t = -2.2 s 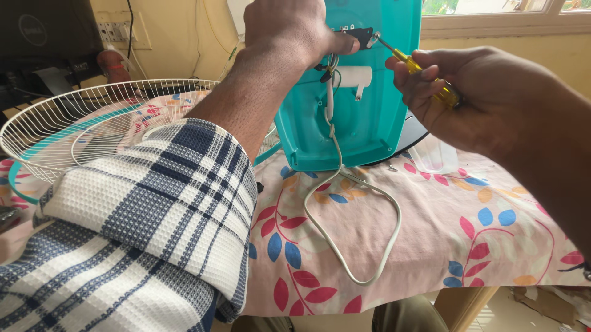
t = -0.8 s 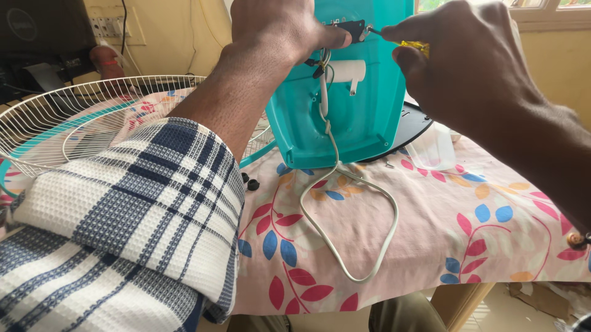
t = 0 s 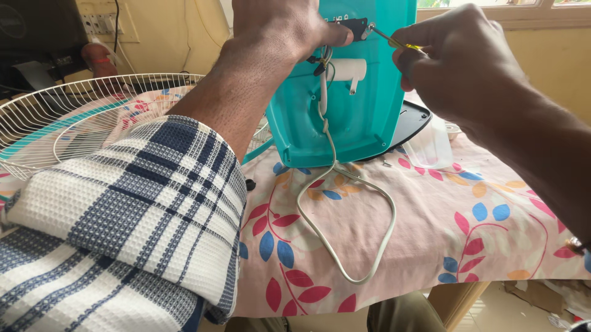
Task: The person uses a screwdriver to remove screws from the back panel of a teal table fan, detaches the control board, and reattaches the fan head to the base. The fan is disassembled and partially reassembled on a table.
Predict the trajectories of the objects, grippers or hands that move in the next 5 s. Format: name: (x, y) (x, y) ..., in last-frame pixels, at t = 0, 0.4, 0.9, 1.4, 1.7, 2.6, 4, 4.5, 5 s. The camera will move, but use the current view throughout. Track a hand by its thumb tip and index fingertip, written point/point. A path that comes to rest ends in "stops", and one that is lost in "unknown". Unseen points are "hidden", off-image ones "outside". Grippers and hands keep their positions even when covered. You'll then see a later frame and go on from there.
yellow-handled screwdriver: (410, 48) (409, 45) (417, 41) (409, 77) (411, 63) (412, 41) (409, 34) (411, 61) (407, 44)
left hand: (348, 39)/(313, 22) (348, 39)/(319, 18) (354, 45)/(314, 17) (357, 46)/(313, 16) (356, 39)/(311, 20) (354, 40)/(312, 3) (353, 31)/(313, 22) (353, 35)/(312, 23) (353, 35)/(315, 18)
right hand: (402, 55)/(394, 46) (408, 56)/(396, 34) (412, 61)/(406, 30) (407, 69)/(396, 81) (405, 50)/(389, 42) (402, 57)/(391, 33) (403, 46)/(396, 30) (405, 46)/(400, 63) (405, 43)/(395, 52)

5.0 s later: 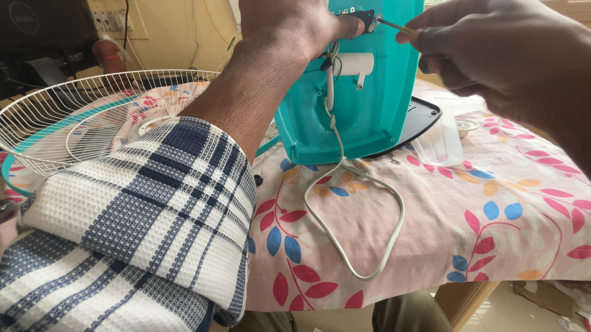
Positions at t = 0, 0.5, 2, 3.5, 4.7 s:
right hand: (416, 36)/(405, 46) (415, 49)/(412, 31) (442, 46)/(427, 38) (419, 46)/(412, 29) (437, 22)/(409, 31)

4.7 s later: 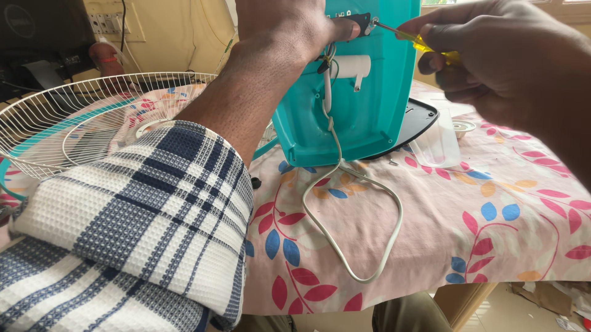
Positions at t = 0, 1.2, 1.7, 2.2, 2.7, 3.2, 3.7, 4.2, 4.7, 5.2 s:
yellow-handled screwdriver: (420, 43) (419, 40) (415, 38) (419, 39) (417, 57) (416, 33) (415, 63) (421, 69) (418, 52) (419, 50)
teal table fan base: (348, 87) (350, 85) (349, 86) (347, 89) (348, 87) (347, 87) (359, 95) (349, 90) stops
left hand: (358, 28)/(322, 16) (362, 25)/(326, 15) (361, 28)/(326, 12) (357, 35)/(317, 10) (357, 31)/(314, 14) (359, 29)/(319, 8) (369, 39)/(328, 1) (358, 36)/(315, 4) (356, 37)/outside (359, 36)/(318, 10)
right hand: (434, 25)/(407, 34) (418, 53)/(401, 30) (418, 47)/(423, 38) (410, 52)/(407, 32) (412, 46)/(406, 59) (411, 43)/(412, 29) (411, 76)/(401, 58) (419, 83)/(413, 77) (434, 54)/(413, 61) (434, 50)/(415, 54)

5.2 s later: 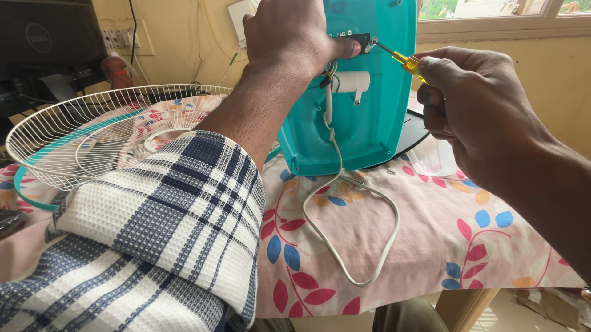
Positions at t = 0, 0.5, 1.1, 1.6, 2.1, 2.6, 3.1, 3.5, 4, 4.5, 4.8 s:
yellow-handled screwdriver: (411, 65) (412, 47) (438, 61) (415, 182) stops
left hand: (355, 50)/(317, 26) (359, 45)/(318, 27) (358, 51)/(318, 23) (358, 49)/(321, 28) (364, 46)/(331, 31) (365, 46)/(333, 39) (362, 43)/(332, 45) (361, 46)/(331, 39) (364, 45)/(332, 35) (364, 46)/(329, 43) (365, 48)/(332, 33)
right hand: (426, 64)/(408, 68) (415, 52)/(410, 42) (441, 81)/(433, 50) (417, 189)/(412, 174) (407, 63)/(403, 70) (380, 34)/(382, 45) (384, 45)/(388, 54) (391, 53)/(393, 46) (377, 33)/(383, 48) (378, 41)/(383, 51) (385, 56)/(385, 50)

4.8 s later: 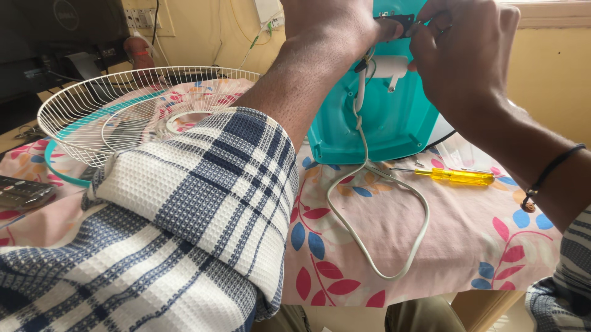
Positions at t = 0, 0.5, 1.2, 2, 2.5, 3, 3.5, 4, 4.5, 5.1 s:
yellow-handled screwdriver: (444, 174) (444, 174) (444, 174) (444, 174) (444, 174) (444, 174) (444, 174) (444, 174) (444, 174) (452, 163)
small metal screw: (418, 23) (420, 22) (421, 21) (422, 21) (431, 69) (439, 109) (446, 144) (413, 162) (422, 166) (422, 166)
left hand: (404, 27)/(367, 11) (404, 26)/(367, 19) (403, 28)/(367, 20) (404, 26)/(371, 18) (401, 29)/(365, 23) (400, 30)/(366, 13) (387, 37)/(350, 0) (393, 34)/(357, 4) (397, 38)/(359, 10) (388, 76)/(358, 14)
right hand: (427, 35)/(428, 29) (424, 35)/(442, 29) (428, 27)/(437, 29) (417, 28)/(430, 35) (421, 9)/(412, 42) (432, 48)/(435, 55) (452, 146)/(446, 148) (420, 163)/(422, 158) (443, 154)/(441, 149) (467, 172)/(470, 169)

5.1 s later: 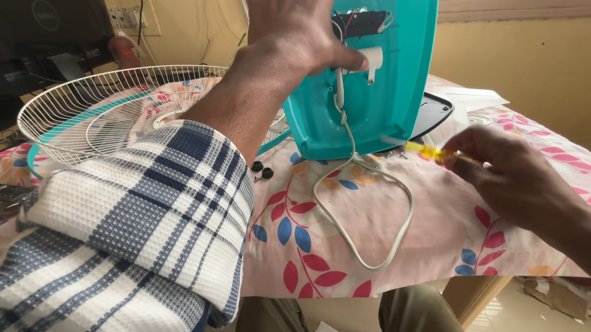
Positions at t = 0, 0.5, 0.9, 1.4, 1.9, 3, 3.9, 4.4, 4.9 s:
yellow-handled screwdriver: (429, 152) (406, 102) (401, 123) (403, 111) (399, 112) (391, 100) (398, 122) (392, 104) (397, 107)
left hand: (364, 69)/(331, 9) (357, 69)/(319, 19) (359, 69)/(329, 15) (357, 68)/(329, 26) (361, 67)/(329, 24) (345, 63)/(325, 15) (340, 65)/(296, 22) (355, 62)/(298, 49) (354, 63)/(300, 48)
right hand: (443, 160)/(447, 158) (414, 117)/(406, 112) (415, 131)/(395, 122) (415, 113)/(395, 107) (408, 117)/(393, 111) (395, 109)/(390, 101) (403, 110)/(384, 112) (396, 108)/(378, 109) (398, 123)/(396, 101)

